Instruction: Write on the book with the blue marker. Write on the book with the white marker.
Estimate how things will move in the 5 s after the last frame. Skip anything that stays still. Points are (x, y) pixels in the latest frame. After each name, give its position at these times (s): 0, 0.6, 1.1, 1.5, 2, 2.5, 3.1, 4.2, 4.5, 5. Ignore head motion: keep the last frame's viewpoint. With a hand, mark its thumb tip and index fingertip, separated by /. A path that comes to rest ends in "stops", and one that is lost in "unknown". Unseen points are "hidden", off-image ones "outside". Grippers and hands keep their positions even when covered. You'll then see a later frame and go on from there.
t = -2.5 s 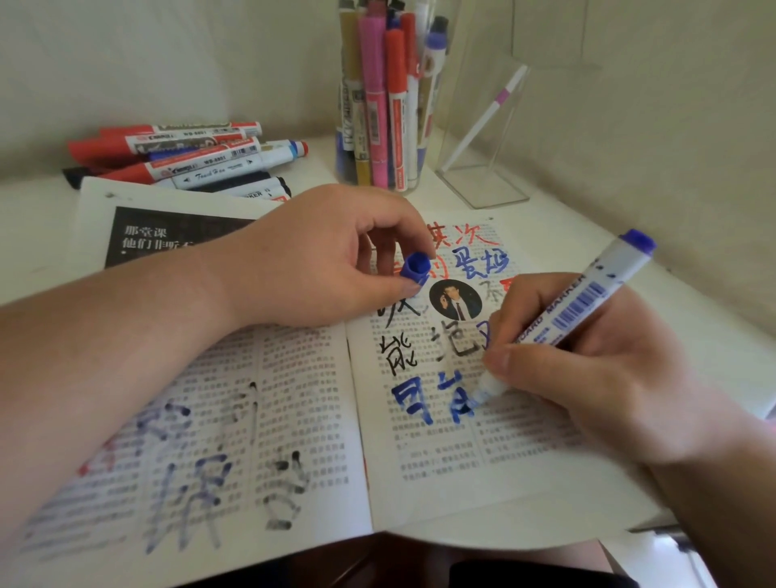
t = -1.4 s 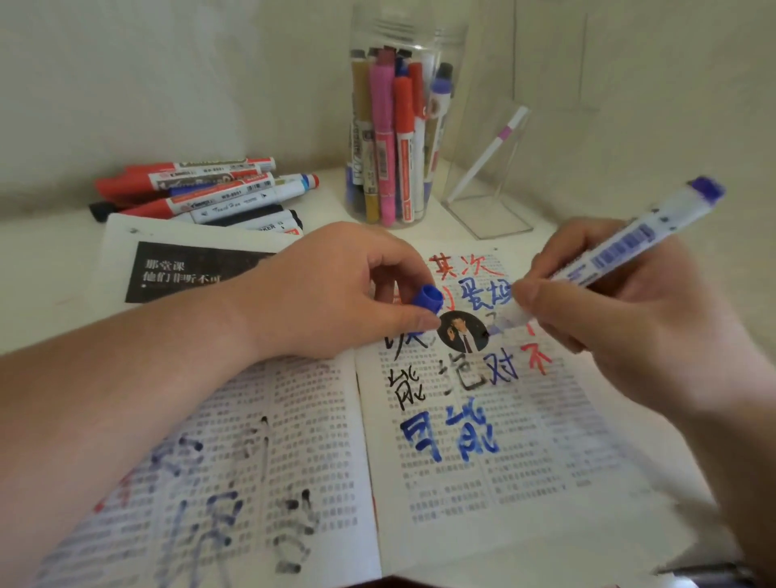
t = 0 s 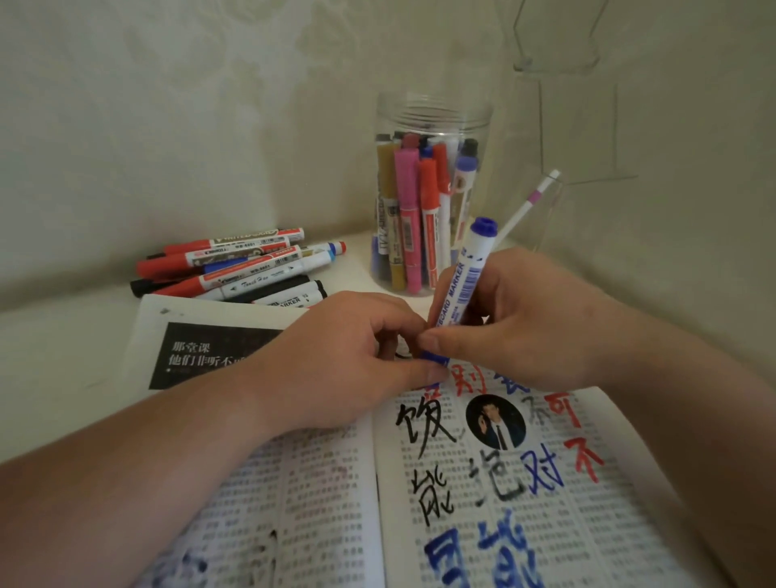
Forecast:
blue board marker with white barrel: (460, 291) (429, 304) (446, 294) (408, 262) (512, 151) (632, 91) (497, 107) (475, 162) (489, 160) hidden
blue marker cap: (434, 358) (427, 386) (429, 360) (420, 344) (580, 216) (763, 114) (561, 140) (563, 178) (543, 160) hidden
clear plastic jar of markers: (427, 196) (427, 196) (427, 196) (427, 196) (427, 196) (467, 177) (443, 207) (442, 243) (467, 233) (449, 183)
left hand: (456, 371)/(452, 359) (445, 372)/(427, 367) (449, 358)/(447, 344) (426, 326)/(429, 321) (446, 204)/(368, 195) (474, 242)/(452, 122) (439, 273)/(417, 165) (439, 293)/(459, 164) (461, 293)/(483, 156) (456, 261)/(443, 140)
right hand: (423, 334)/(445, 339) (402, 337)/(414, 336) (423, 278)/(415, 277) (403, 301)/(418, 311) (569, 159)/(561, 175) (707, 97)/(775, 68) (559, 136)/(565, 65) (532, 180)/(530, 125) (533, 163)/(556, 125) (554, 143)/(528, 134)

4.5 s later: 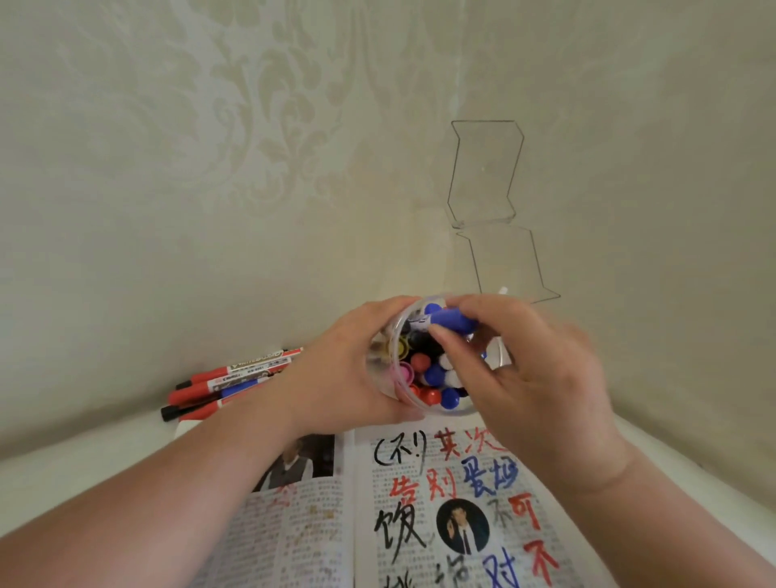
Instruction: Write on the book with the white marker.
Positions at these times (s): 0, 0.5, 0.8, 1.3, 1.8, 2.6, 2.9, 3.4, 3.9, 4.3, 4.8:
clear plastic jar of markers: (424, 358) (408, 320) (393, 325) (393, 319) stops
slim white marker with pink band: (482, 324) (482, 324) (482, 324) (484, 328) (477, 310) (445, 361) (443, 390) (445, 406) (486, 357) (506, 410) (599, 538)
small white marker cap: (499, 295) (499, 295) (499, 295) hidden hidden (478, 325) (456, 332) (376, 430) (394, 427) (420, 477) (415, 492)
left hand: (424, 407)/(428, 303) (419, 380)/(399, 290) (419, 347)/(379, 304) (469, 423)/(472, 381) (441, 439)/(440, 423) (422, 396)/(431, 383) (416, 405)/(420, 385) (398, 436)/(405, 423) (408, 432)/(407, 447) (431, 491)/(428, 476) (427, 516)/(435, 485)
right hand: (448, 322)/(456, 301) (460, 308)/(446, 298) (515, 245)/(507, 263) (487, 304)/(496, 313) (491, 271)/(482, 285) (449, 358)/(443, 337) (437, 375)/(421, 379) (444, 437)/(431, 406) (455, 362)/(445, 389) (461, 484)/(469, 478) outside

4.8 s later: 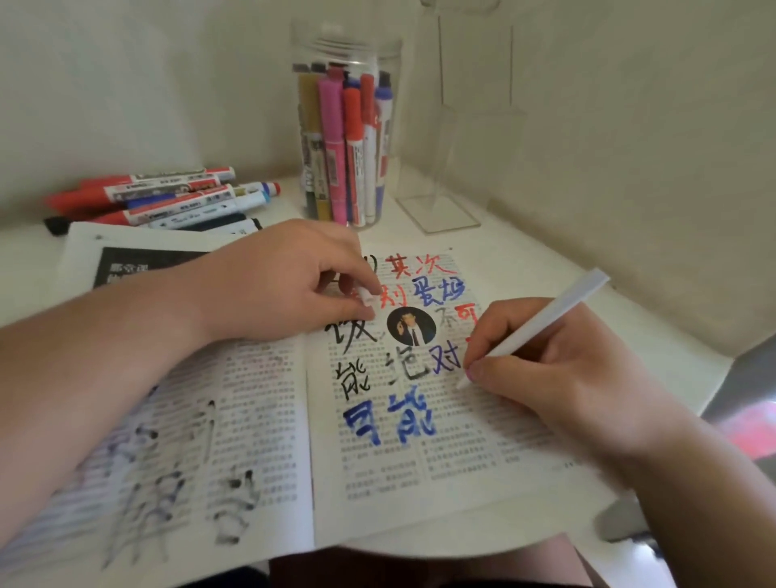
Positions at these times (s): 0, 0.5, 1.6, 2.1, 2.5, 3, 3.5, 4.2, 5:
slim white marker with pink band: (533, 327) (533, 347) (549, 347) (547, 337) (412, 127) (385, 208) (381, 219) (367, 226) (387, 172)
small white marker cap: (367, 297) (374, 289) hidden hidden (367, 292) (367, 291) (365, 289) (364, 265) (363, 232)
left hand: (379, 313)/(388, 292) (388, 294)/(389, 285) (388, 290)/(390, 291) (399, 309)/(381, 302) (387, 311)/(370, 297) (391, 311)/(367, 296) (386, 296)/(372, 289) (387, 296)/(373, 291) (313, 87)/(267, 54)
right hand: (470, 369)/(476, 378) (471, 393)/(473, 398) (487, 392)/(491, 398) (495, 391)/(502, 395) (386, 167)/(386, 189) (364, 239)/(367, 249) (360, 214)/(363, 210) (374, 189)/(363, 145) (382, 179)/(400, 103)

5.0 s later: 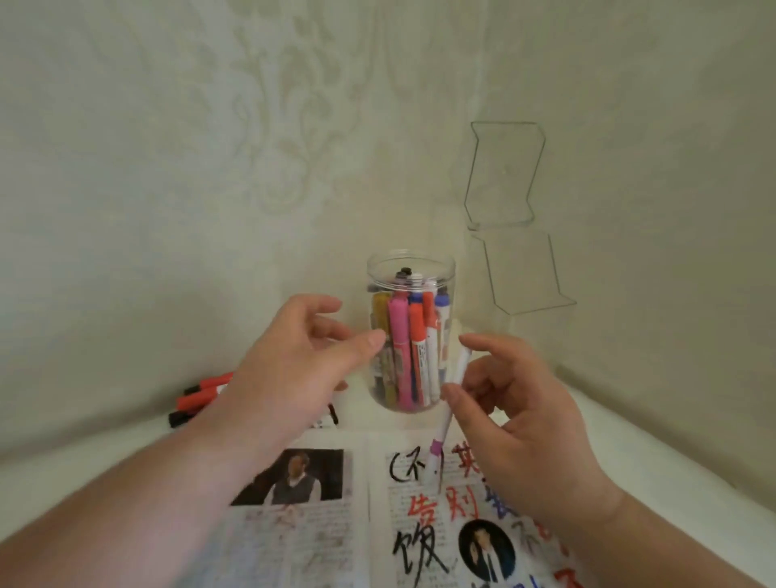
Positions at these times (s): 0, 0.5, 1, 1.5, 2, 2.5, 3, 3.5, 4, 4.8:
clear plastic jar of markers: (410, 332) (413, 330) (435, 345) (449, 371) (434, 350) (420, 333) (409, 340) stops
slim white marker with pink band: (451, 410) (444, 416) (474, 272) (503, 317) (518, 299) (531, 283) (361, 368) (262, 414) hidden hidden
small white marker cap: (432, 464) (439, 470) (420, 309) (442, 362) (442, 336) (442, 313) (303, 399) hidden hidden hidden
left hand: (386, 332)/(350, 299) (452, 358)/(397, 289) (444, 420)/(415, 299) (453, 437)/(416, 309) (450, 421)/(417, 299) (446, 385)/(400, 303) (319, 366)/(328, 377) (222, 417)/(224, 402) (307, 564)/(342, 485) (384, 409)/(365, 430)
right hand: (445, 390)/(459, 346) (440, 396)/(442, 350) (484, 265)/(536, 222) (512, 307)/(554, 269) (443, 357)/(439, 352) (596, 256)/(614, 239) (417, 328)/(422, 322) (295, 393)/(284, 396) (342, 487)/(340, 483) (459, 431)/(460, 442)

